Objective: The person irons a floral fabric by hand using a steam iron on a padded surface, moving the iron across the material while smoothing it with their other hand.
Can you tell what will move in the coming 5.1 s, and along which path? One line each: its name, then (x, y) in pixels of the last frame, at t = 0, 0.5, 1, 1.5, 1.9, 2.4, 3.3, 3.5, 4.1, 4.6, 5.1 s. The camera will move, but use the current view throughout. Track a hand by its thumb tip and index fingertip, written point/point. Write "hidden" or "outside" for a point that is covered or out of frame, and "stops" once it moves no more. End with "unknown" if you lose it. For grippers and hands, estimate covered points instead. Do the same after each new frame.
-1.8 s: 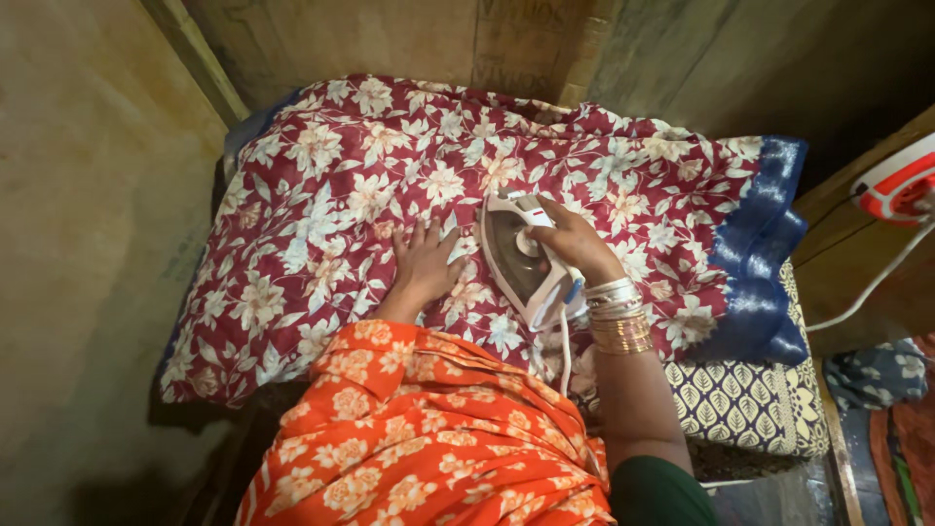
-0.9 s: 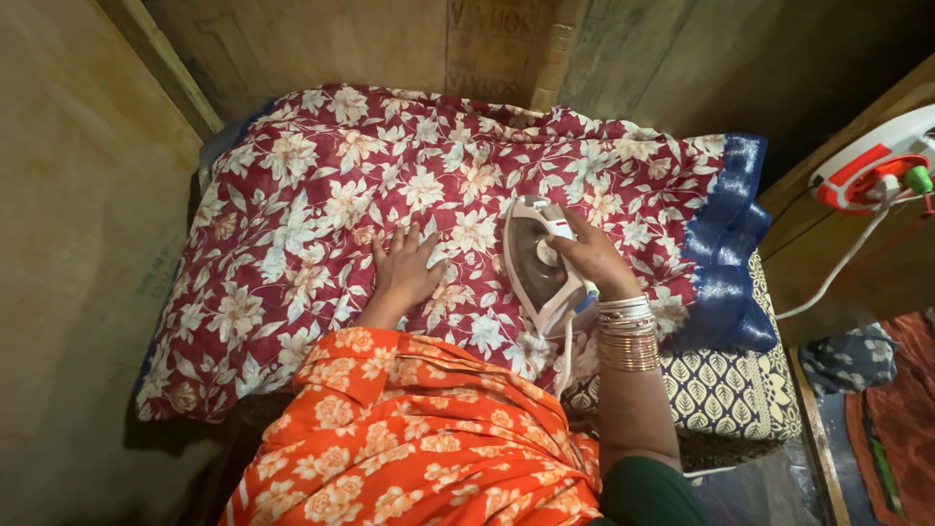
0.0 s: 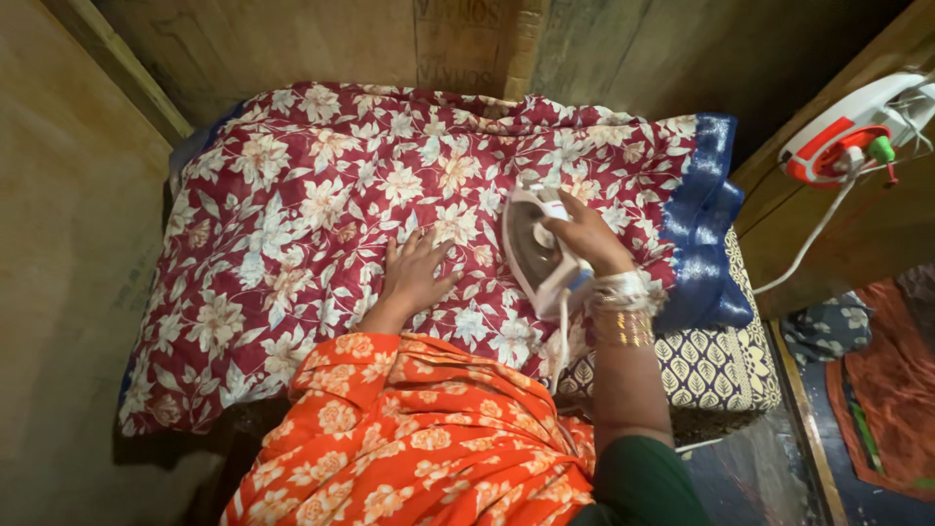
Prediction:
white and grey steam iron: (541, 250) (561, 238) (579, 254) (621, 277) (618, 236) (653, 285) (661, 274) (670, 287) (664, 256) (634, 274) (594, 224)
left hand: (459, 274)/(451, 240) (462, 274)/(451, 239) (461, 275)/(452, 242) (529, 290)/(521, 244) (525, 292)/(522, 252) (527, 291)/(521, 253) (527, 292)/(523, 254) (528, 294)/(523, 255) (526, 292)/(521, 254) (532, 302)/(525, 252) (521, 299)/(518, 256)
right hand: (545, 222)/(552, 193) (566, 210)/(579, 182) (587, 224)/(601, 196) (632, 246)/(649, 221) (627, 207)/(634, 185) (667, 258)/(683, 233) (676, 245)/(692, 219) (686, 258)/(706, 238) (681, 225)/(691, 204) (645, 252)/(646, 221) (604, 191)/(619, 171)

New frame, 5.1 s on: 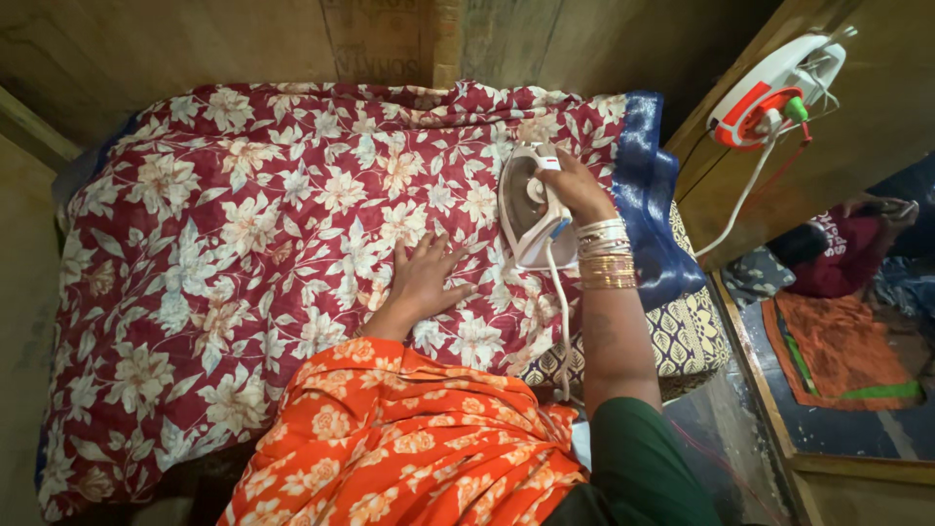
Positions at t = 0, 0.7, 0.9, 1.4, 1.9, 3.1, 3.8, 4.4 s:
white and grey steam iron: (535, 207) (534, 234) (513, 204) (534, 255) (492, 215) (443, 207) (467, 267) (434, 233)
left hand: (472, 292)/(464, 248) (471, 291)/(464, 247) (467, 276)/(452, 241) (438, 260)/(413, 225) (434, 258)/(410, 223) (408, 249)/(379, 217) (380, 226)/(348, 207) (439, 209)/(403, 178)
right hand: (540, 174)/(552, 151) (537, 208)/(537, 178) (515, 175)/(523, 149) (537, 240)/(535, 199) (494, 188)/(494, 157) (437, 176)/(441, 144) (457, 243)/(451, 205) (476, 174)/(485, 159)

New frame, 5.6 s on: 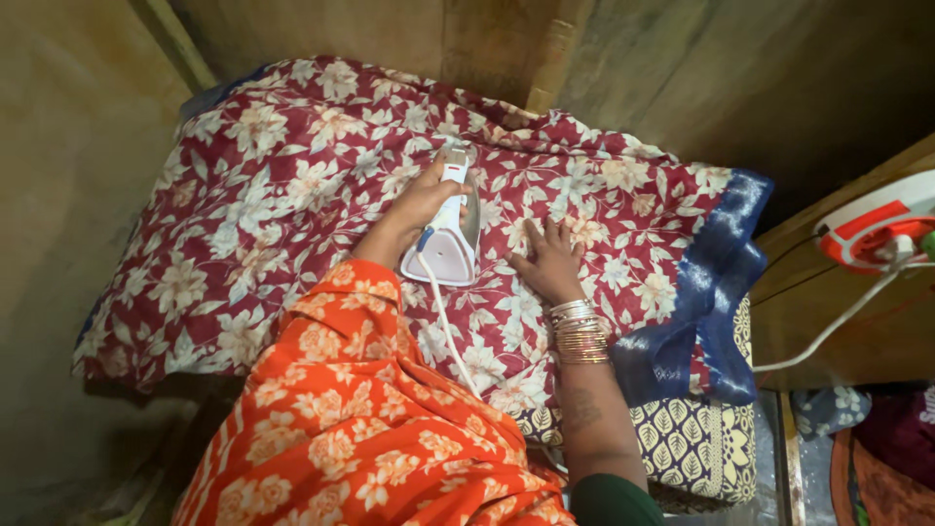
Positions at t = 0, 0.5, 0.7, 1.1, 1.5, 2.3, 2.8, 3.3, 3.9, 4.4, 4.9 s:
white and grey steam iron: (447, 222) (396, 265) (398, 247) (396, 244) (377, 270) (393, 261) (438, 247) (445, 265) (486, 256) (487, 286) (515, 268)
left hand: (461, 189)/(460, 156) (401, 235)/(403, 189) (407, 212)/(412, 175) (406, 205)/(408, 171) (385, 238)/(381, 189) (399, 232)/(390, 185) (459, 211)/(458, 170) (459, 234)/(452, 188) (508, 229)/(504, 185) (508, 263)/(505, 212) (542, 244)/(540, 198)
right hand: (505, 260)/(527, 223) (507, 260)/(529, 223) (506, 260)/(528, 224) (506, 260)/(528, 223) (507, 261)/(529, 223) (506, 258)/(528, 223) (507, 261)/(529, 224) (511, 257)/(533, 222) (534, 248)/(558, 221) (548, 249)/(562, 223) (584, 229)/(577, 218)

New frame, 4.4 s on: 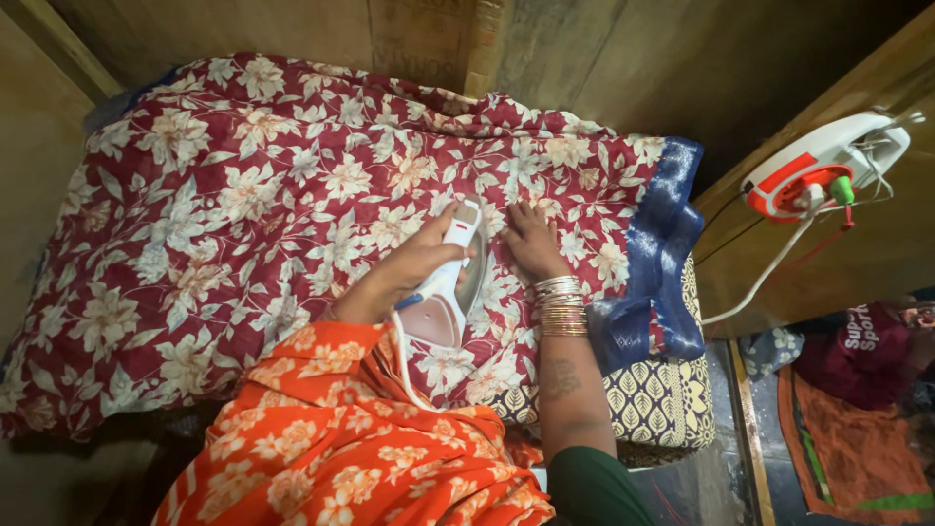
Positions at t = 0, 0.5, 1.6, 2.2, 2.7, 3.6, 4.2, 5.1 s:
white and grey steam iron: (446, 278) (472, 255) (519, 253) (513, 296) (566, 259) (580, 259) (511, 263) (458, 265)
left hand: (464, 252)/(455, 199) (496, 228)/(489, 181) (550, 228)/(547, 180) (548, 278)/(556, 229) (600, 237)/(595, 187) (613, 239)/(612, 195) (540, 244)/(549, 206) (478, 241)/(483, 205)
right hand: (503, 232)/(513, 204) (535, 208)/(527, 198) (595, 229)/(605, 219) (639, 233)/(633, 233) (682, 242)/(663, 235) (684, 242)/(663, 233) (590, 232)/(603, 220) (526, 264)/(548, 229)

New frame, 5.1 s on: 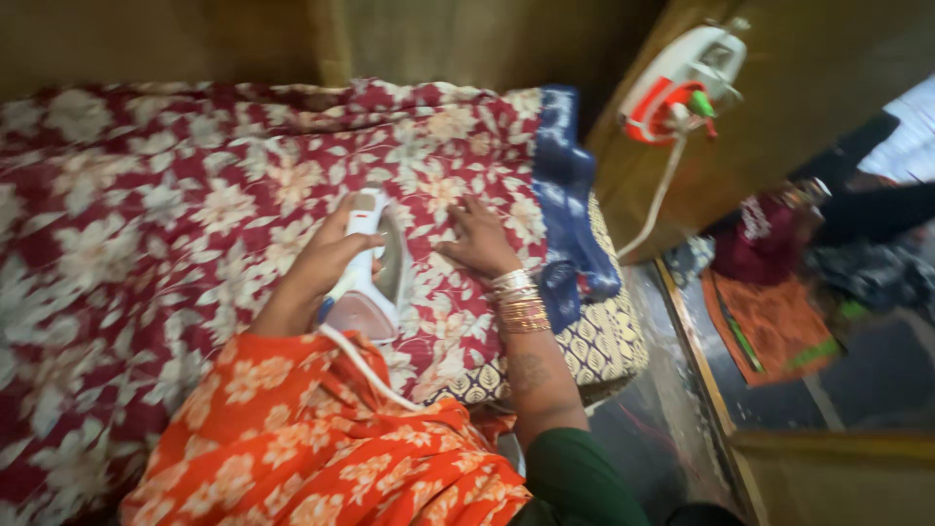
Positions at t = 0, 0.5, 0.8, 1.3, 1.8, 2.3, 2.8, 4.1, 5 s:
white and grey steam iron: (364, 270) (371, 221) (345, 259) (330, 258) (312, 248) (265, 269) (253, 255) (202, 335) (228, 257)
left hand: (375, 242)/(372, 203) (382, 188)/(365, 140) (356, 223)/(335, 173) (337, 222)/(316, 177) (317, 210)/(295, 165) (263, 228)/(252, 187) (245, 213)/(234, 175) (192, 295)/(155, 247) (218, 221)/(186, 179)
right hand: (440, 248)/(452, 208) (438, 256)/(450, 208) (439, 255)/(450, 209) (438, 260)/(453, 210) (437, 260)/(452, 211) (440, 259)/(453, 211) (438, 259)/(452, 211) (435, 251)/(449, 209) (387, 286)/(393, 236)

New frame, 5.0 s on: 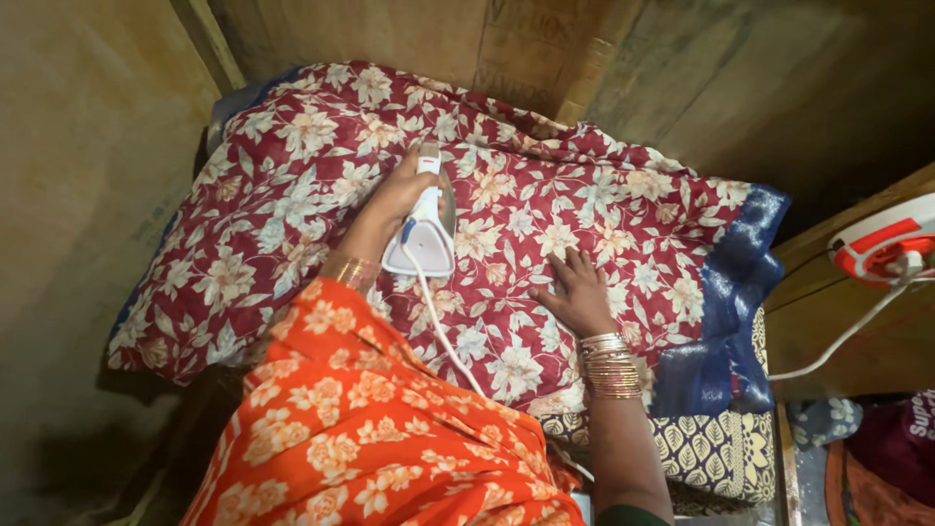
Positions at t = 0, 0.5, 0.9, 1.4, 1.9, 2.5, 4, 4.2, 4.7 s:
white and grey steam iron: (425, 215) (442, 215) (455, 206) (467, 246) (487, 216) (498, 268) (552, 255) (544, 275) (571, 277)
left hand: (436, 184)/(426, 145) (461, 182)/(466, 153) (473, 177)/(476, 146) (492, 217)/(501, 183) (507, 188)/(495, 146) (527, 246)/(530, 204) (583, 235)/(583, 188) (573, 255)/(565, 208) (606, 261)/(610, 213)
right hand: (529, 294)/(551, 255) (530, 294)/(552, 255) (532, 294)/(553, 257) (531, 293)/(554, 253) (534, 291)/(565, 253) (545, 293)/(581, 253) (601, 275)/(607, 258) (611, 271)/(614, 259) (654, 259)/(647, 254)

